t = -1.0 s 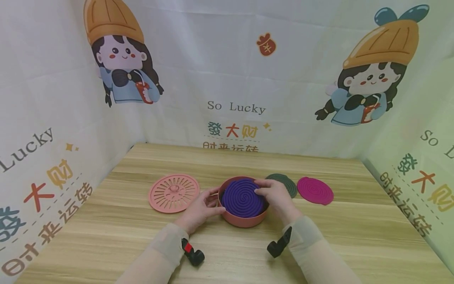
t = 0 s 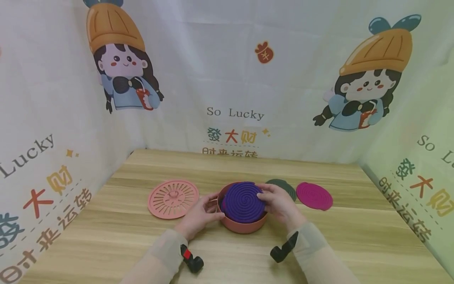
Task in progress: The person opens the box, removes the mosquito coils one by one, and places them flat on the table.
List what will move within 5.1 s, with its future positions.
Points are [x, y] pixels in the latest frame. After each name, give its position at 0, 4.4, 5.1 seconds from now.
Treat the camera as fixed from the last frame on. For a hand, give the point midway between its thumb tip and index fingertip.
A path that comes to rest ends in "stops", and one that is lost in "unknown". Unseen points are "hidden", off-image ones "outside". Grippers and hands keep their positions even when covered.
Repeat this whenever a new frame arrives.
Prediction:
purple mosquito coil: [243, 202] hidden [351, 202]

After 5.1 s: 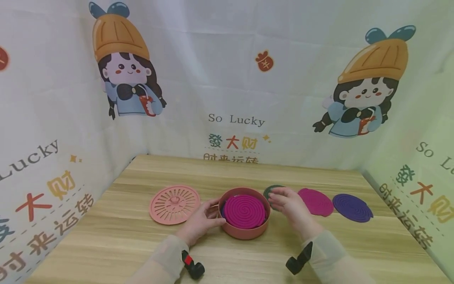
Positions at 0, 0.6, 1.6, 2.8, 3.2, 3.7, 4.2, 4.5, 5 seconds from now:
right hand: [264, 189] [243, 194] [242, 192] [246, 191] [246, 191] [247, 189] [246, 189] [245, 190] [243, 192]

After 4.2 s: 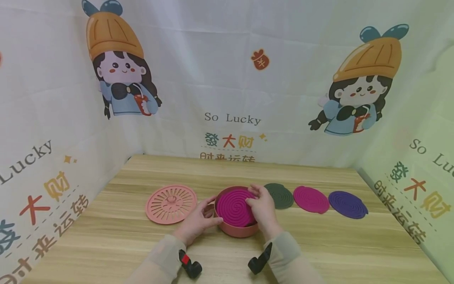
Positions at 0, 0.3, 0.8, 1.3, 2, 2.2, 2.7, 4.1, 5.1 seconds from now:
magenta mosquito coil: [236, 207] [236, 207] [236, 206] [236, 204] [239, 201] [242, 200] [259, 197] [289, 209] [286, 224]
right hand: [242, 188] [242, 189] [239, 191] [238, 190] [244, 188] [247, 187] [263, 187] [291, 199] [284, 209]

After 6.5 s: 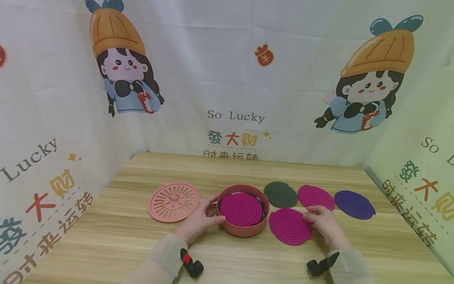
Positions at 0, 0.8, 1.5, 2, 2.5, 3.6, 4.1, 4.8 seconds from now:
magenta mosquito coil: [241, 209] [241, 209] [241, 209] [239, 208] [238, 206] [237, 204] [238, 204] [248, 198]
right hand: [295, 207] [273, 186] [244, 186] [245, 186] [245, 187] [242, 189] [244, 190] [255, 184]

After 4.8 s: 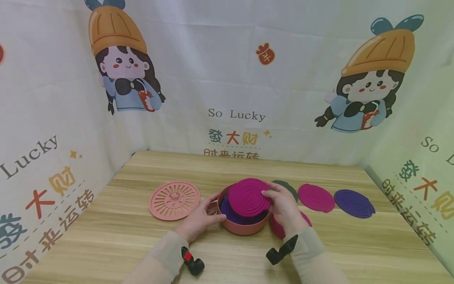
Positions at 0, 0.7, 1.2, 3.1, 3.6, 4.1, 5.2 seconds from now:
magenta mosquito coil: [249, 197] [274, 198] [298, 208] [335, 227] [335, 230] stops
right hand: [256, 183] [277, 186] [299, 195] [333, 213] [329, 215] [336, 213] [317, 194]

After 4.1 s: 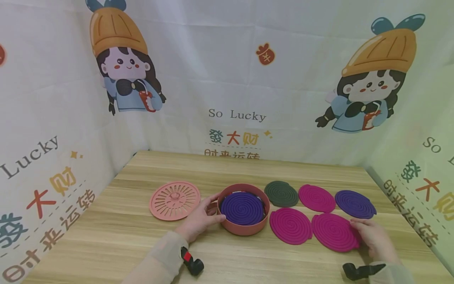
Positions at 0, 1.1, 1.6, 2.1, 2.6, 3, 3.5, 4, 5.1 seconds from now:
right hand: [337, 213] [317, 195] [268, 183] [246, 184] [243, 186] [243, 187] [244, 188] [245, 188] [242, 183]

